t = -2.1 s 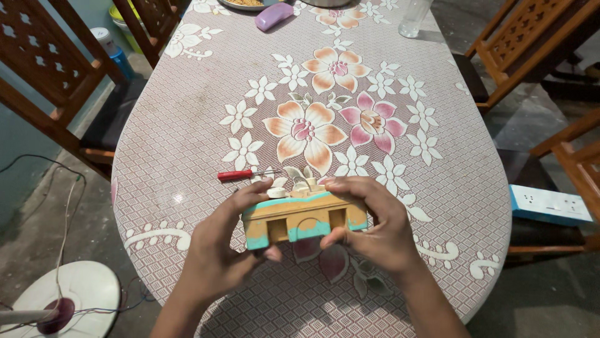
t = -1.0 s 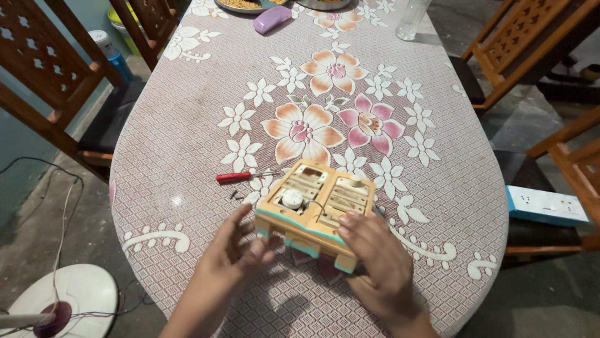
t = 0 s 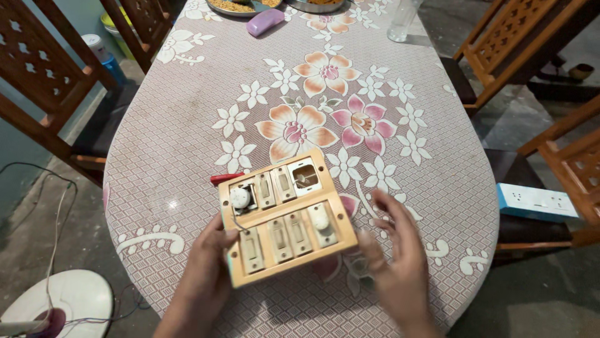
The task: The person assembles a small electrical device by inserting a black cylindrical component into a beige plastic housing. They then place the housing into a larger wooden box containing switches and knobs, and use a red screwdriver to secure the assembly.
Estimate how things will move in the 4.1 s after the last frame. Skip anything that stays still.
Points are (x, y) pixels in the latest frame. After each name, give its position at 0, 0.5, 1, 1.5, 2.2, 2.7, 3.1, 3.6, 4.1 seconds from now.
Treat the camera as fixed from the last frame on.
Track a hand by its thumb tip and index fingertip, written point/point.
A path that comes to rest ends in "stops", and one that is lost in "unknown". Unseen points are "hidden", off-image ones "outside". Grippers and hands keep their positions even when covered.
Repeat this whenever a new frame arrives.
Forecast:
wooden switch box with knobs: (284, 216) (278, 235) (273, 237) (287, 228) (354, 223) (343, 237) (339, 235) (320, 232) (310, 229)
left hand: (236, 234)/(250, 209) (233, 223)/(256, 228) (227, 216)/(254, 223) (241, 219)/(261, 205) (256, 219)/(261, 202) (284, 224)/(280, 194) (288, 229)/(276, 189) (263, 229)/(260, 183) (249, 239)/(246, 185)
right hand: (362, 233)/(383, 194) (332, 253)/(314, 212) (331, 248)/(316, 220) (347, 211)/(331, 198) (394, 196)/(369, 203) (384, 198)/(359, 199) (389, 199)/(364, 199) (373, 220)/(361, 195) (365, 233)/(368, 186)

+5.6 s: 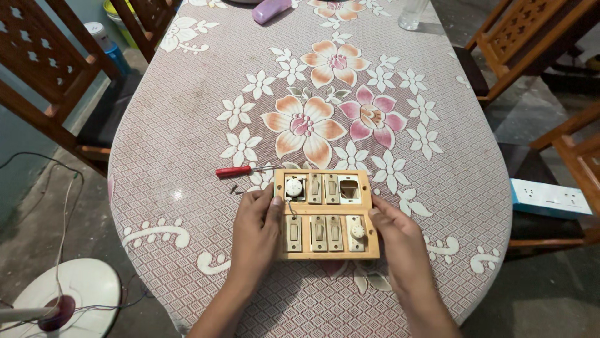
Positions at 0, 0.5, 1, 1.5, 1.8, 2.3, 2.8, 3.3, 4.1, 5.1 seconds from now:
wooden switch box with knobs: (325, 214) (325, 214) (326, 213) (325, 215) (324, 214) (316, 211) (312, 189) (309, 184) (316, 178) (304, 179)
left hand: (279, 198)/(278, 185) (280, 199)/(282, 196) (277, 202)/(278, 201) (280, 201)/(279, 201) (278, 200)/(278, 197) (267, 195)/(269, 188) (266, 170)/(259, 148) (266, 160)/(259, 142) (281, 151)/(271, 134) (260, 163)/(268, 170)
right hand: (374, 210)/(367, 197) (383, 217)/(372, 203) (383, 224)/(369, 198) (378, 219)/(371, 204) (380, 219)/(371, 203) (368, 224)/(367, 193) (362, 213)/(365, 183) (355, 205)/(353, 180) (363, 202)/(355, 183) (360, 159)/(353, 159)

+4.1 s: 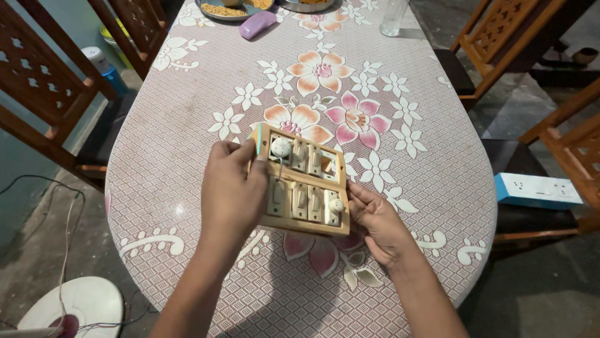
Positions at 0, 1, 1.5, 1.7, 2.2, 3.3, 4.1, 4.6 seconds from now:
wooden switch box with knobs: (300, 181) (291, 183) (287, 179) (288, 175) (283, 174) (310, 205) stops
left hand: (261, 156)/(252, 141) (247, 170)/(257, 177) (240, 168)/(249, 174) (239, 166)/(249, 172) (236, 167)/(247, 172) (267, 206)/(263, 186) (270, 225)/(260, 202) (270, 228)/(257, 211)
right hand: (349, 202)/(342, 185) (341, 160)/(336, 161) (337, 149)/(330, 157) (335, 139)/(331, 154) (329, 140)/(324, 149) (356, 204)/(353, 192) (352, 208)/(357, 201) (350, 215)/(350, 226)

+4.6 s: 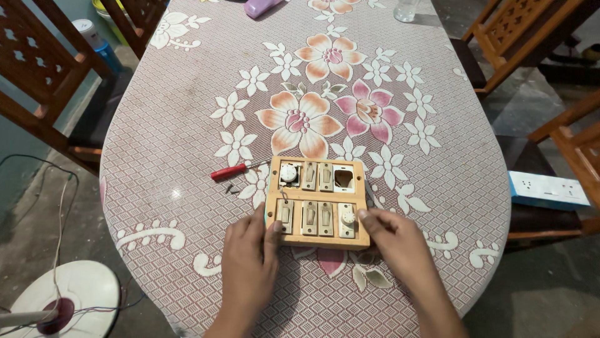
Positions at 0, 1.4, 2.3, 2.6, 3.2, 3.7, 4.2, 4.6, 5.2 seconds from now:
small dark screw: (229, 188) (229, 188) (229, 188) (229, 188) (229, 188) (229, 188) (229, 188) (234, 192) (245, 202)
left hand: (276, 224)/(262, 205) (280, 228)/(264, 205) (281, 237)/(263, 204) (284, 239)/(266, 201) (277, 236)/(262, 203) (271, 233)/(256, 198) (219, 193)/(223, 180) (229, 187)/(234, 183) (241, 212)/(250, 200)
right hand: (359, 213)/(357, 223) (361, 174)/(352, 184) (368, 172)/(362, 164) (381, 170)/(374, 159) (397, 175)/(374, 160) (366, 186)/(370, 158) (371, 181)/(371, 158) (371, 181)/(372, 159) (368, 178)/(367, 157)

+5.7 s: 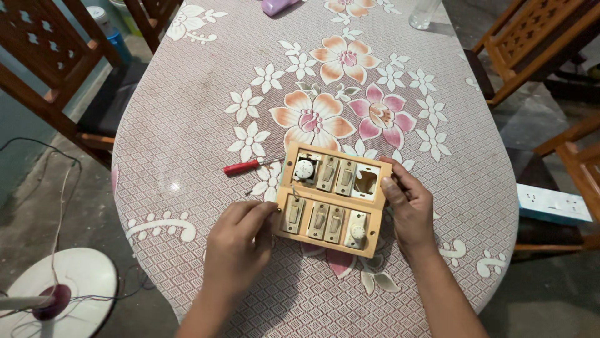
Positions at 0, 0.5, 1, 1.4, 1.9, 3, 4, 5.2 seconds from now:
wooden switch box with knobs: (333, 199) (332, 199) (332, 199) (330, 200) (328, 198) (328, 198) (326, 197) (321, 198)
red screwdriver: (249, 165) (249, 165) (249, 165) (249, 165) (249, 164) (250, 186) (269, 180) (294, 172)
small dark screw: (278, 209) (279, 205) (279, 200) stops
left hand: (268, 225)/(272, 205) (266, 231)/(275, 205) (275, 219)/(276, 208) (267, 215)/(271, 203) (230, 174)/(234, 162) (240, 179)/(245, 168) (259, 175)/(272, 154) (223, 148)/(230, 151)
right hand: (385, 179)/(382, 160) (386, 180)/(382, 161) (385, 179)/(382, 161) (385, 181)/(381, 162) (383, 178)/(379, 160) (377, 176)/(374, 165) (379, 175)/(381, 167) (303, 163)/(300, 152)

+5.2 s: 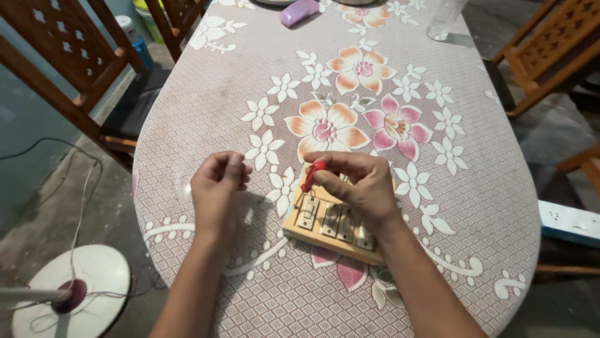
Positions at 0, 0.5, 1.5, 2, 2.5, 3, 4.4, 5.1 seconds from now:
left hand: (239, 159)/(245, 161) (256, 164)/(261, 169) (257, 166)/(260, 171) (258, 167)/(262, 171) (259, 167)/(261, 171) (259, 169)/(262, 174) (300, 206)/(301, 199) (300, 203)/(298, 191)
right hand: (318, 176)/(315, 165) (317, 172)/(311, 155) (310, 182)/(301, 158) (304, 188)/(305, 175) (306, 186)/(303, 146) (307, 189)/(308, 166) (299, 190)/(302, 171) (293, 194)/(295, 172)

